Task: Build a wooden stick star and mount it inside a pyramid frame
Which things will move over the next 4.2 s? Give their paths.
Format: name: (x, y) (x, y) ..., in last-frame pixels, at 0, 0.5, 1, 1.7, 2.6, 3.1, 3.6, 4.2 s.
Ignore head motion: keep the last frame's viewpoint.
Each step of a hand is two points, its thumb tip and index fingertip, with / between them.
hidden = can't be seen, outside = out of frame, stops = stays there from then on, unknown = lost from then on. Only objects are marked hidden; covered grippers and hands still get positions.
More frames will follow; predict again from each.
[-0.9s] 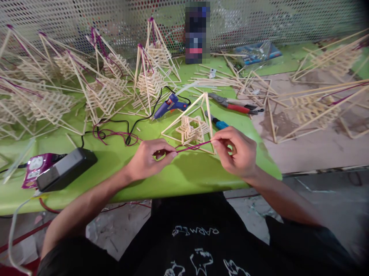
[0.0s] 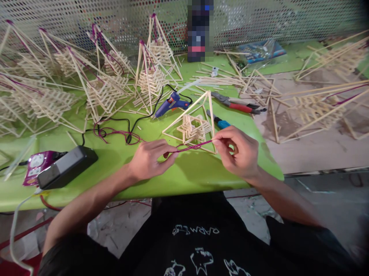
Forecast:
purple string: (194, 146) (194, 147) (194, 147) (172, 154) (179, 156) (189, 151) (155, 130) (178, 161)
left hand: (176, 154)/(177, 153) (173, 155)/(177, 154) (174, 155)/(177, 155) (172, 153)/(176, 157) (178, 156)/(181, 158) (171, 148)/(176, 151) (141, 126)/(148, 128) (165, 153)/(170, 153)
right hand: (214, 142)/(214, 142) (214, 142)/(215, 142) (214, 142)/(214, 142) (211, 152)/(205, 148) (187, 156)/(185, 156) (206, 154)/(205, 155) (188, 166)/(188, 168) (181, 161)/(180, 157)

